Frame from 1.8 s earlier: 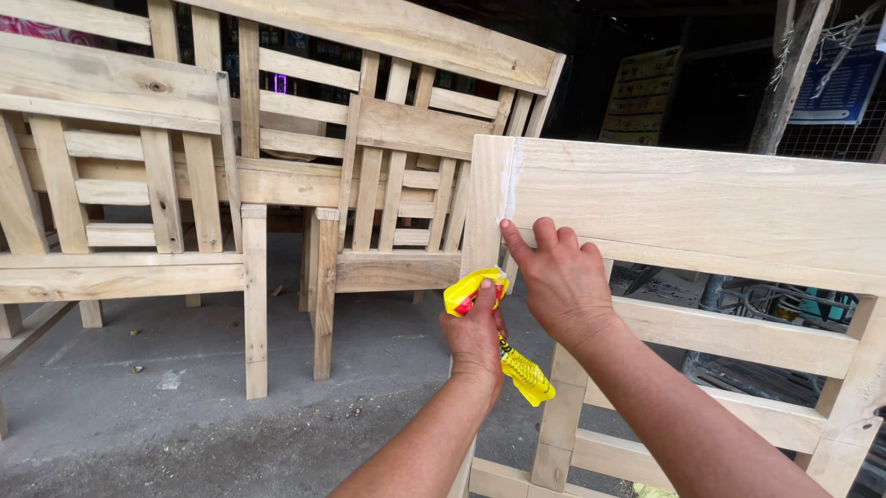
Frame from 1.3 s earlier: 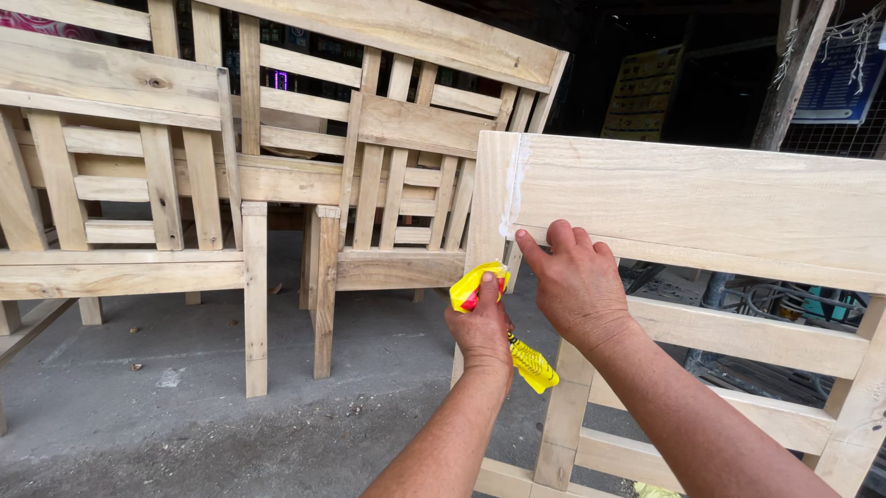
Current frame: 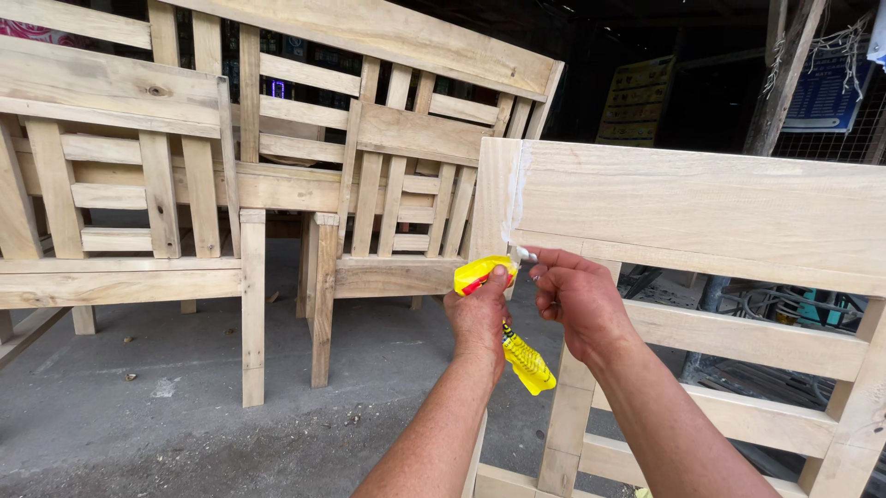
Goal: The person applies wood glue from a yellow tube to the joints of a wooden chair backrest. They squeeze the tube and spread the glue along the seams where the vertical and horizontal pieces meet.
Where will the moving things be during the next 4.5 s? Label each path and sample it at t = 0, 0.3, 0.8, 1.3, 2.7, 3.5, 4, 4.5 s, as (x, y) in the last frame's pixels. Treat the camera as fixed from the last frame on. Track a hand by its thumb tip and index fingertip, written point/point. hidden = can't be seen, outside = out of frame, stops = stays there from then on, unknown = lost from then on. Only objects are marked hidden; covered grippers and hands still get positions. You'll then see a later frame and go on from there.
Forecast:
left hand: (502, 264)/(480, 275) (486, 268)/(474, 281) (482, 263)/(480, 274) (489, 264)/(488, 273) (487, 264)/(479, 273) (485, 264)/(485, 275) (486, 264)/(486, 275) (477, 262)/(477, 270)
right hand: (543, 277)/(526, 253) (538, 288)/(517, 235) (537, 294)/(503, 244) (544, 290)/(527, 226) (532, 287)/(520, 234) (540, 290)/(513, 223) (542, 286)/(504, 223) (512, 289)/(511, 254)

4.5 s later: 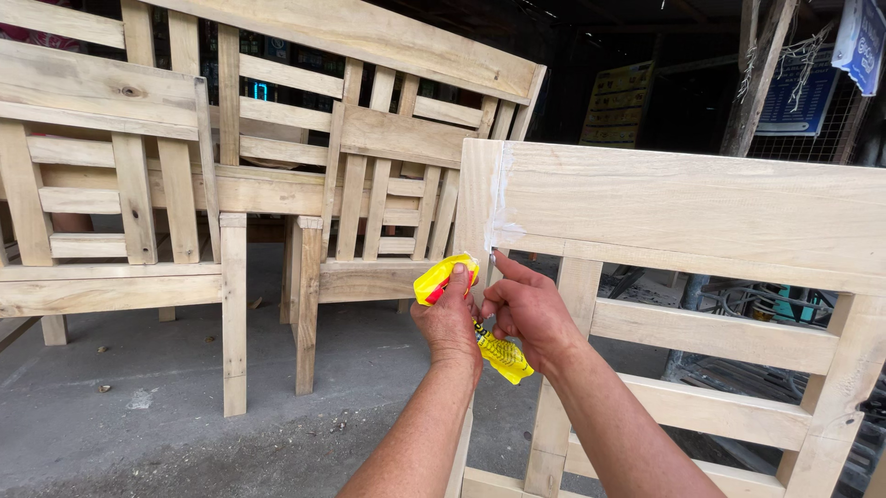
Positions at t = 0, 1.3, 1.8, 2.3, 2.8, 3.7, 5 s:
yellow glue tube: (475, 321) (477, 320) (483, 321) (491, 324) (520, 329) (516, 330) (508, 324)
left hand: (460, 264)/(460, 272) (475, 262)/(469, 275) (480, 263)/(467, 273) (499, 265)/(497, 272) (532, 267)/(510, 276) (525, 269)/(520, 271) (514, 261)/(505, 267)
right hand: (495, 291)/(494, 256) (540, 294)/(548, 223) (545, 296)/(529, 230) (540, 287)/(529, 245) (577, 284)/(543, 269) (592, 294)/(589, 232) (564, 286)/(547, 236)

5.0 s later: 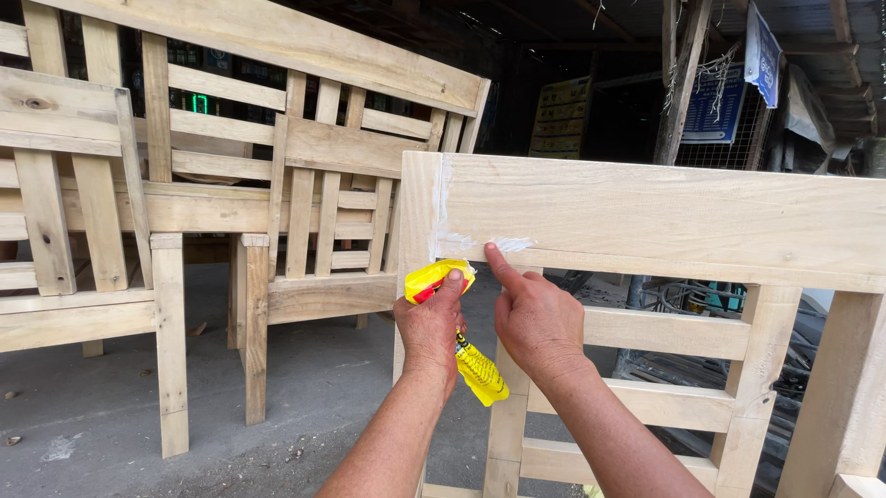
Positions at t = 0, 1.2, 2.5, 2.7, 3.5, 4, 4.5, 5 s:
yellow glue tube: (457, 333) (452, 329) (546, 310) (583, 298) (560, 299) (553, 295) (515, 333) (505, 337)
left hand: (459, 271)/(452, 277) (449, 270)/(431, 281) (566, 251)/(563, 257) (610, 237)/(607, 243) (586, 294)/(591, 275) (604, 294)/(582, 265) (543, 292)/(545, 287) (534, 274)/(539, 294)
right hand: (508, 293)/(490, 245) (478, 295)/(453, 241) (546, 373)/(542, 305) (548, 338)/(542, 319) (542, 331)/(538, 320) (523, 316)/(521, 290) (579, 300)/(577, 267) (561, 292)/(550, 265)

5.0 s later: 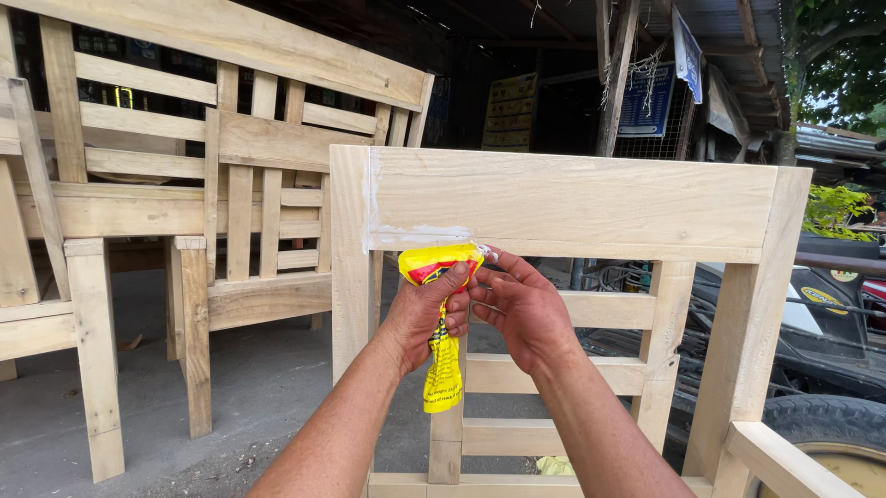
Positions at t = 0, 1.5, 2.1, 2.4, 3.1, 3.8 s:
left hand: (465, 262)/(472, 281) (452, 264)/(459, 288) (448, 260)/(458, 285) (447, 260)/(457, 285) (444, 259)/(455, 282) (434, 254)/(446, 277)
right hand: (493, 278)/(483, 254) (494, 283)/(489, 233) (479, 291)/(473, 234) (478, 292)/(472, 236) (469, 294)/(457, 237) (498, 296)/(494, 233)

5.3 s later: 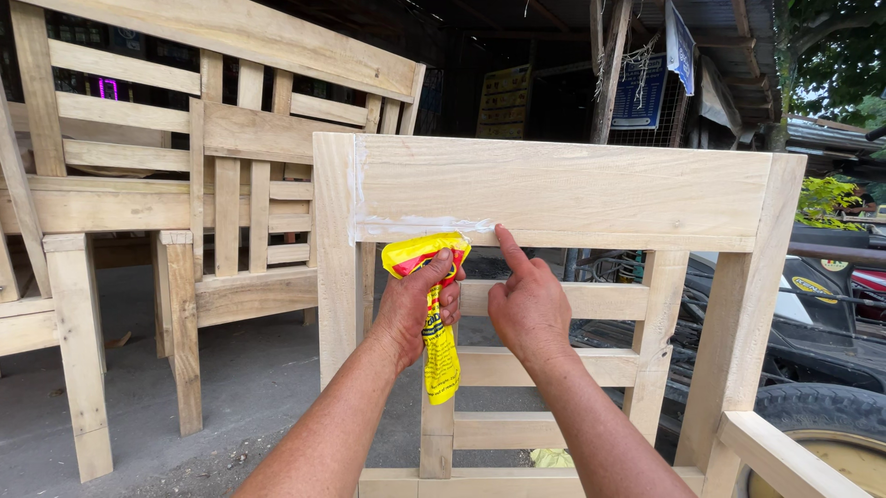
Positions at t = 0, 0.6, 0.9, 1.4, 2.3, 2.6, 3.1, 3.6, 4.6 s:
right hand: (502, 292)/(503, 226) (519, 291)/(525, 224) (514, 290)/(517, 227) (506, 288)/(499, 225) (517, 295)/(525, 222) (523, 291)/(524, 229) (520, 286)/(531, 226) (531, 299)/(545, 227) (515, 296)/(507, 223)

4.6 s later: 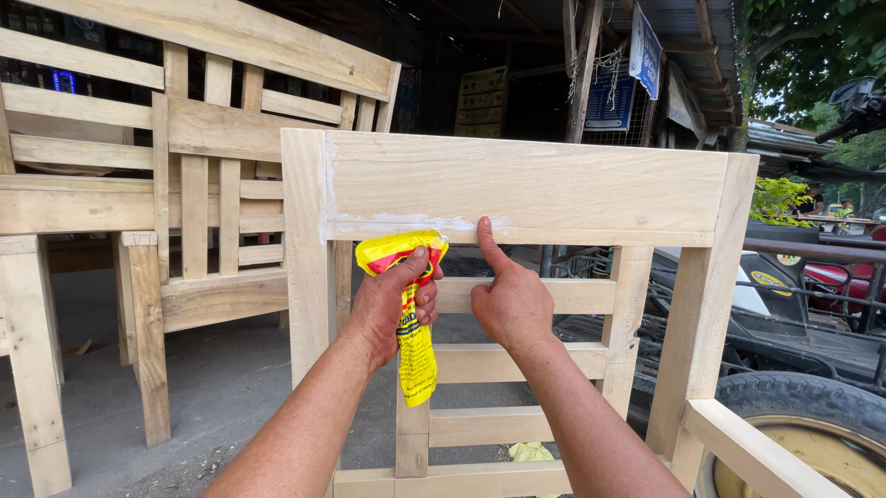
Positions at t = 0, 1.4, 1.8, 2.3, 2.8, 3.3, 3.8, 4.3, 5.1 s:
yellow glue tube: (408, 314) (329, 280) (322, 276) (307, 273) (314, 270) (342, 279) (400, 294) (411, 300) (417, 301)
left hand: (424, 245)/(436, 274) (342, 206)/(354, 233) (339, 204)/(348, 227) (319, 200)/(327, 217) (328, 196)/(335, 214) (364, 208)/(369, 224) (421, 224)/(425, 245) (436, 228)/(440, 255) (443, 230)/(448, 257)
right hand: (488, 292)/(480, 220) (411, 294)/(402, 216) (375, 293)/(366, 214) (339, 293)/(333, 219) (326, 293)/(330, 231) (404, 292)/(410, 209) (497, 290)/(511, 216) (507, 292)/(536, 219) (508, 296)/(541, 227)

